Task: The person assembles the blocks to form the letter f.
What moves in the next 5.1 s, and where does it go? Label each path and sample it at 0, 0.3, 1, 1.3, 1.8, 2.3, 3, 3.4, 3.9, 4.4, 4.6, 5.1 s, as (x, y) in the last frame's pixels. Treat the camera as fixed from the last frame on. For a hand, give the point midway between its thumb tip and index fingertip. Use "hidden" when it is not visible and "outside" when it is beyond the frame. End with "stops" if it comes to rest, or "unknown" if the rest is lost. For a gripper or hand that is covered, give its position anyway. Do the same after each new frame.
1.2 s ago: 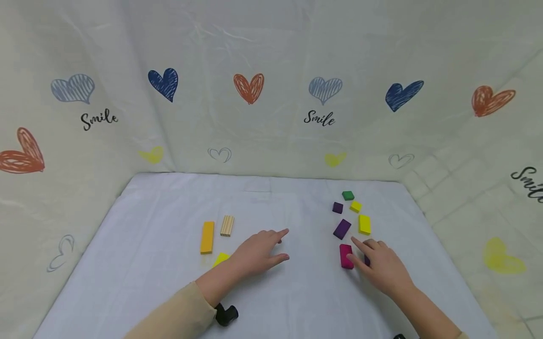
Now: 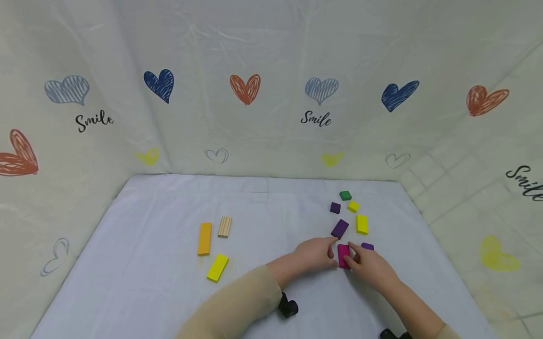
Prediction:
magenta rectangular block: (344, 256) (344, 255) (342, 253) (337, 250) (315, 246) (284, 249) (276, 256) stops
left hand: (346, 254) (347, 254) (346, 261) (342, 257) (320, 247) (289, 251) (281, 259) (282, 260) (281, 260) (270, 249) (261, 250) (229, 258)
right hand: (353, 254) (353, 253) (349, 252) (345, 249) (322, 244) (292, 248) (285, 255) (286, 257) stops

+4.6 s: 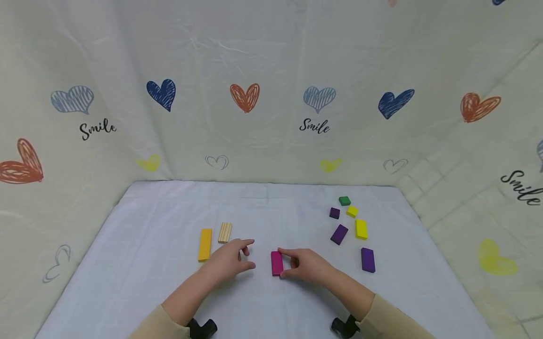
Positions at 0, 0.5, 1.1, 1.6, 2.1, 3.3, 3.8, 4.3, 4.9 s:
yellow rectangular block: (218, 271) (218, 271) (219, 274) (219, 273) (221, 274) (243, 247) (260, 236) (271, 235) (275, 240)
left hand: (262, 255) (230, 264) (228, 271) (229, 273) (228, 269) (251, 242) (267, 230) (277, 231) (282, 236)

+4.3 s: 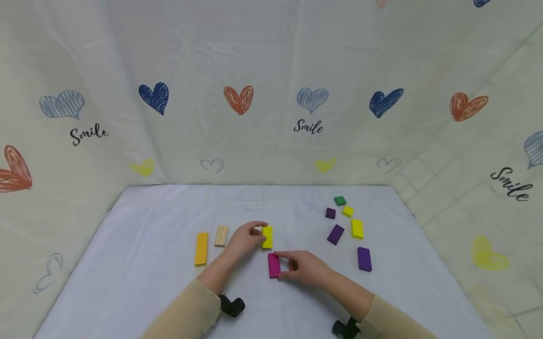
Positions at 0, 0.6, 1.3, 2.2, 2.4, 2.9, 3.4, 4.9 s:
yellow rectangular block: (267, 237) (272, 242) (273, 243) stops
left hand: (274, 233) (278, 237) (279, 240) (279, 244) (279, 245) (279, 244) (279, 245) (233, 231)

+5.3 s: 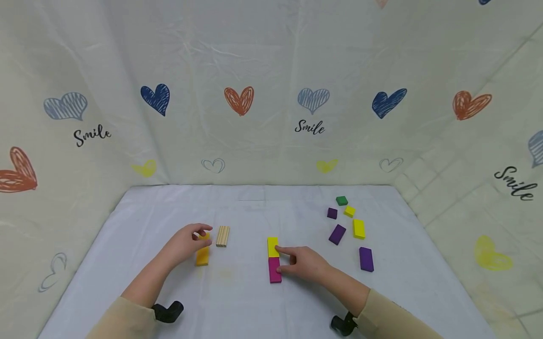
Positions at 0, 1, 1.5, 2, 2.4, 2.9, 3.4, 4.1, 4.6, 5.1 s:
long orange block: (203, 251) (203, 251) (205, 248) (203, 249) (203, 242) (220, 230) (240, 223) (268, 221) (273, 221) (272, 223)
left hand: (218, 237) (212, 242) (214, 241) (208, 238) (209, 230) (225, 218) (246, 211) (273, 211) (277, 212) (278, 214)

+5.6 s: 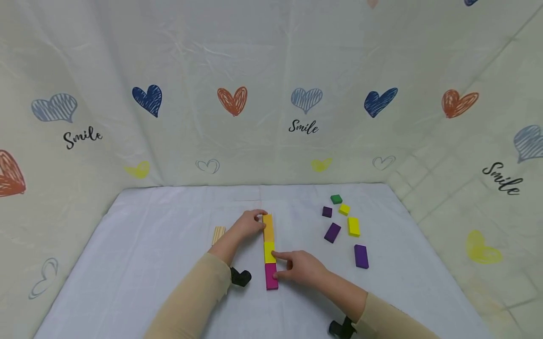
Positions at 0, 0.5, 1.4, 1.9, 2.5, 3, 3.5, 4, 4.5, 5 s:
striped natural wood block: (218, 234) (218, 234) (218, 234) (218, 234) (218, 234) (218, 234) (219, 236) (220, 235) (225, 231) (240, 227)
left hand: (274, 221) (274, 225) (274, 224) (273, 221) (255, 221) (229, 225) (228, 234) (226, 235) (232, 230) (246, 226)

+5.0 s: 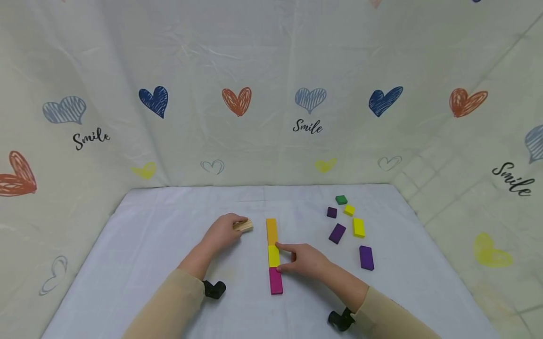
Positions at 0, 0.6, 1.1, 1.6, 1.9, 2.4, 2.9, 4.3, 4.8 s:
striped natural wood block: (243, 227) (254, 225) (254, 223) (257, 223) stops
left hand: (250, 226) (260, 224) (261, 223) (264, 223) stops
right hand: (283, 259) (283, 259) (283, 259) (283, 259) (283, 259) (283, 259) (284, 257) (371, 250) (370, 255)

